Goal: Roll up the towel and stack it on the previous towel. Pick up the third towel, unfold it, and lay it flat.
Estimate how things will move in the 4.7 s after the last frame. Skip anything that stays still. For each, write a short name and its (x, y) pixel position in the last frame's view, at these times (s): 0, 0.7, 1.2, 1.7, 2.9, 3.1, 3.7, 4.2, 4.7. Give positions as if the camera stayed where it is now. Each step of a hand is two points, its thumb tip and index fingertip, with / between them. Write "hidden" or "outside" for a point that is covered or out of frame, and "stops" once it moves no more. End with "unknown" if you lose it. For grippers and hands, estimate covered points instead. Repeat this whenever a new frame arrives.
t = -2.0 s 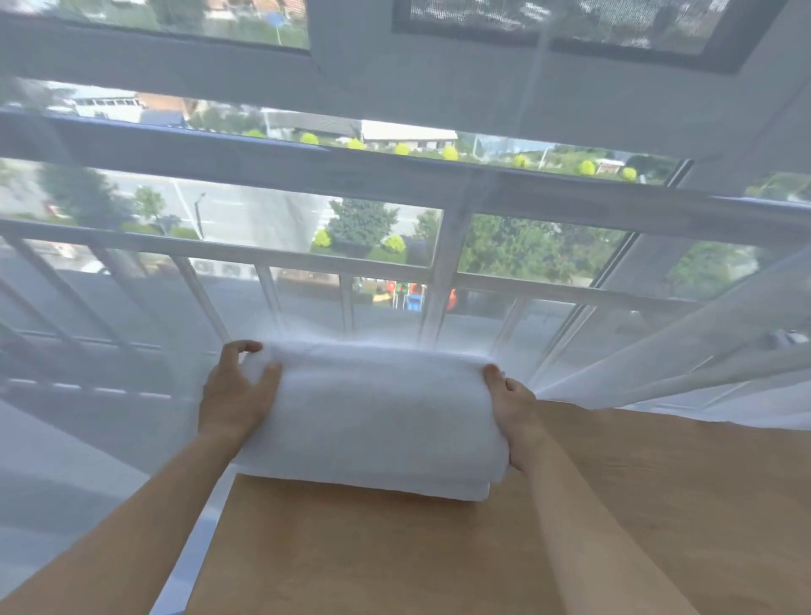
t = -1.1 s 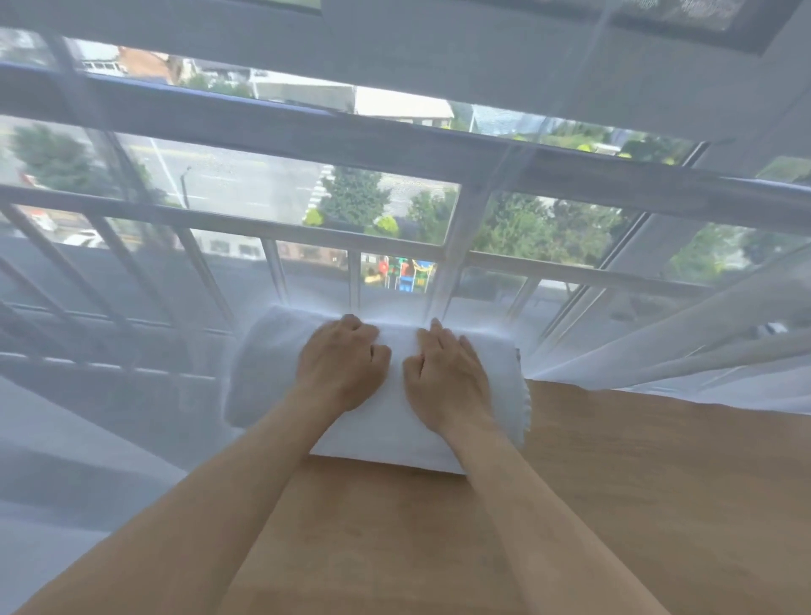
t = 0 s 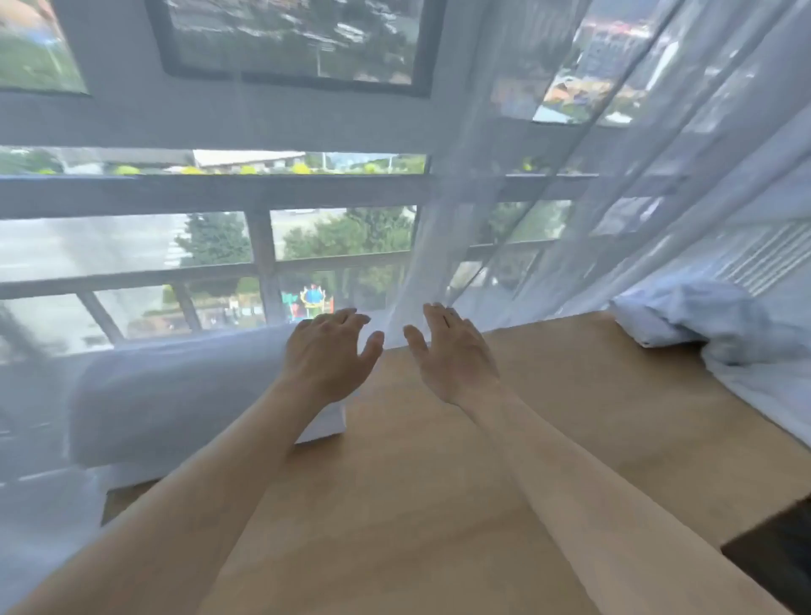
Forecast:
large white towel: hidden (747, 349) (747, 349) (747, 349) (750, 337) (771, 331) outside (733, 419) (574, 487)
small crumpled white towel: hidden hidden hidden hidden hidden hidden hidden (800, 373) (704, 383)
left hand: (378, 333)/(367, 319) outside/(810, 410) outside/(782, 380) (796, 342)/(772, 331) (742, 314)/(740, 304) (761, 300)/(767, 292) outside (720, 391)/(722, 368) (534, 496)/(530, 465)
right hand: (410, 328)/(427, 306) outside outside outside (791, 329)/(781, 337) outside/(799, 324) outside outside/(771, 368) (599, 425)/(604, 435)

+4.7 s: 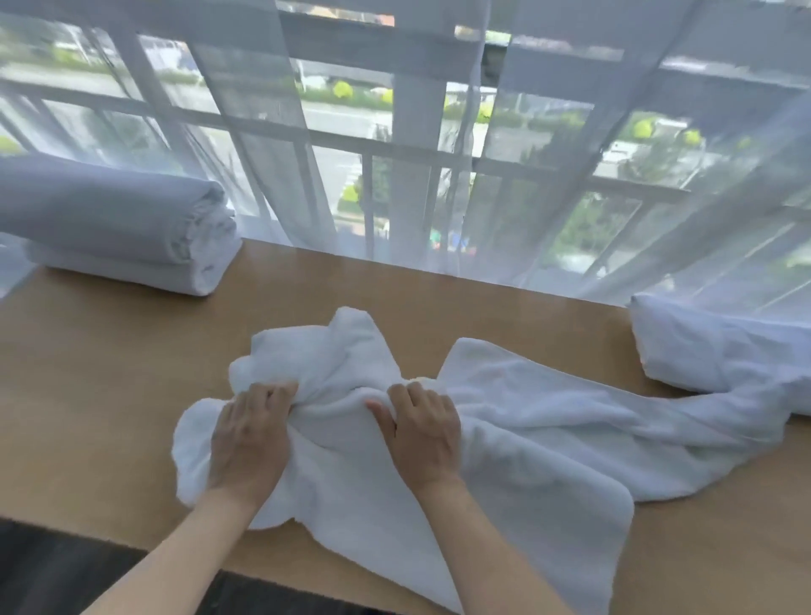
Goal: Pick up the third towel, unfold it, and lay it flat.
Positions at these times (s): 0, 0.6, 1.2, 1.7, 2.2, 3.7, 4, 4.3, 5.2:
large white towel: (367, 457) (349, 440) (340, 422) (399, 417) (399, 417) (399, 417) (399, 417) (407, 435) (476, 424)
small crumpled white towel: (621, 431) (580, 402) (611, 399) (653, 408) (754, 342) (735, 356) (732, 347) stops
left hand: (265, 423)/(282, 393) (304, 399)/(271, 354) (468, 405)/(472, 364) (514, 394)/(514, 353) (537, 412)/(534, 376) (533, 416)/(528, 385) (545, 419)/(530, 394) (550, 426)/(521, 411) (589, 353)/(566, 352)
right hand: (378, 391)/(402, 412) (375, 404)/(392, 392) (506, 374)/(526, 364) (565, 382)/(564, 365) outside (714, 337)/(720, 325) (674, 352)/(687, 329) (577, 429)/(585, 426) (641, 463)/(651, 487)

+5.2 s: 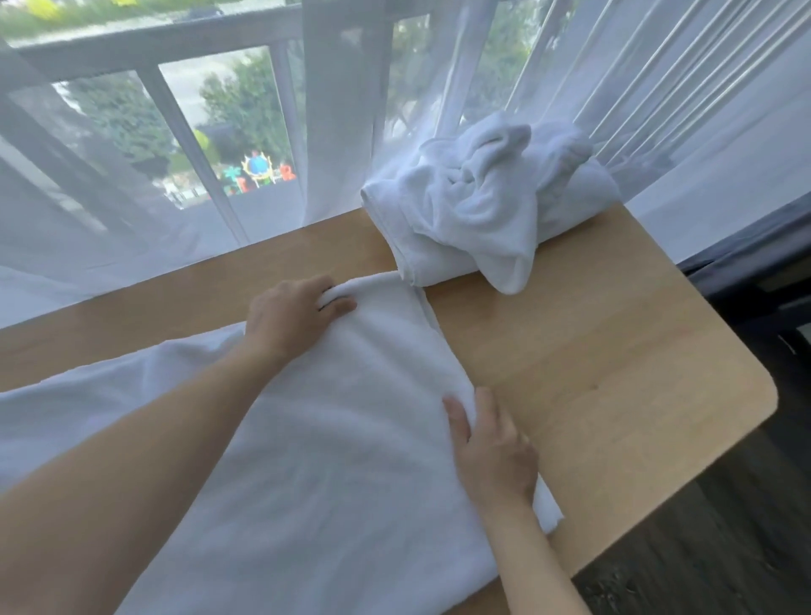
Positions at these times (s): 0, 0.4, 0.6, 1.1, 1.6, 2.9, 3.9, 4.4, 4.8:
large white towel: (260, 476) (274, 469) (277, 460) (248, 486) (171, 553) outside (33, 611) stops
left hand: (347, 294)/(323, 306) (344, 281)/(314, 301) (398, 289)/(357, 286) (335, 372)/(320, 322) (118, 569)/(106, 500) outside outside outside outside/(9, 469)
right hand: (447, 402)/(470, 411) (480, 421)/(502, 449) (482, 415)/(500, 446) (429, 409)/(445, 372) (204, 490)/(220, 422) outside outside outside/(40, 580) outside/(56, 567)

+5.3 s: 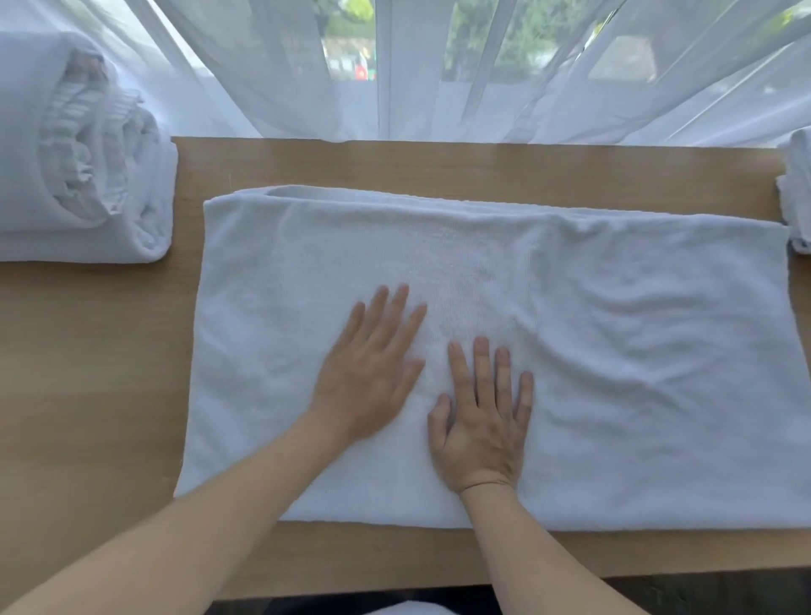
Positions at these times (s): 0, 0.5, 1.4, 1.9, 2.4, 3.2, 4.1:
left hand: (413, 357)/(412, 307) (298, 376)/(281, 322) (281, 245)/(260, 199) (294, 396)/(275, 340) (461, 399)/(451, 345) (514, 305)/(508, 259) (572, 324)/(557, 263)
right hand: (447, 397)/(464, 344) (450, 395)/(465, 345) (446, 398)/(464, 346) (446, 397)/(462, 346) (488, 396)/(499, 349) (548, 270)/(550, 225) (646, 270)/(668, 235)

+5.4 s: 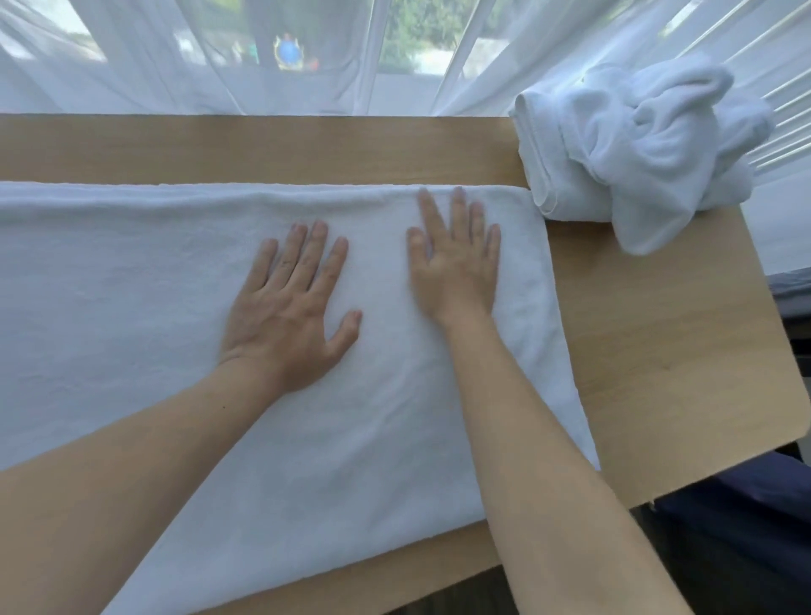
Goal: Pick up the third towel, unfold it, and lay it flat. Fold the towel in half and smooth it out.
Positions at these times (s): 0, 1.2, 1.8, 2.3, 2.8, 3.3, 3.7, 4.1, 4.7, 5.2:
large white towel: (228, 374) (228, 374) (228, 374) (228, 374) (228, 374) (228, 374) (279, 356) (274, 384) (172, 410) (103, 403)
left hand: (352, 307)/(333, 237) (382, 385)/(375, 311) (397, 448)/(379, 368) (391, 430)/(384, 366) (417, 265)/(395, 209) (496, 228)/(484, 186) (540, 307)/(564, 313) (554, 277)/(513, 282) (293, 195)/(219, 178) outside
right hand: (416, 233)/(428, 193) (536, 393)/(570, 361) (443, 407)/(466, 355) (434, 336)/(447, 282) (439, 241)/(444, 193) (527, 306)/(551, 275) (558, 372)/(558, 403) (503, 375)/(546, 426) (211, 518)/(272, 508) outside

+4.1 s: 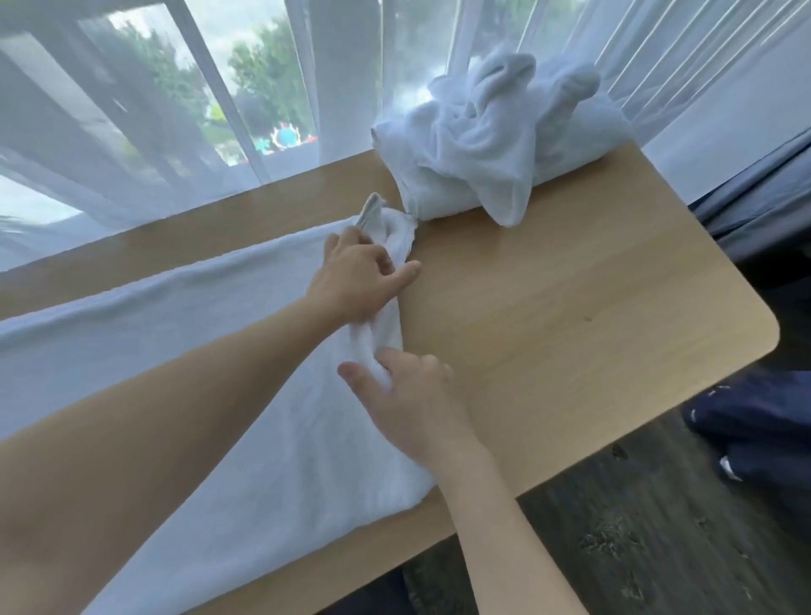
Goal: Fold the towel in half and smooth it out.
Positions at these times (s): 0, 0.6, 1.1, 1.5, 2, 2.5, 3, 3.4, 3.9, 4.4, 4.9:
large white towel: (222, 418) (148, 459) (79, 463) (2, 492) (18, 489) (32, 475) (3, 483) (6, 490) (10, 492) outside outside
left hand: (416, 268)/(390, 282) (176, 268)/(131, 272) outside outside outside outside outside outside outside outside (60, 519)/(71, 458)
right hand: (344, 360)/(394, 393) (103, 508)/(173, 503) outside outside outside (74, 461)/(87, 406) (103, 441)/(140, 388) (151, 404)/(186, 398) (161, 403)/(188, 402) (73, 484)/(103, 416) (98, 490)/(118, 430)

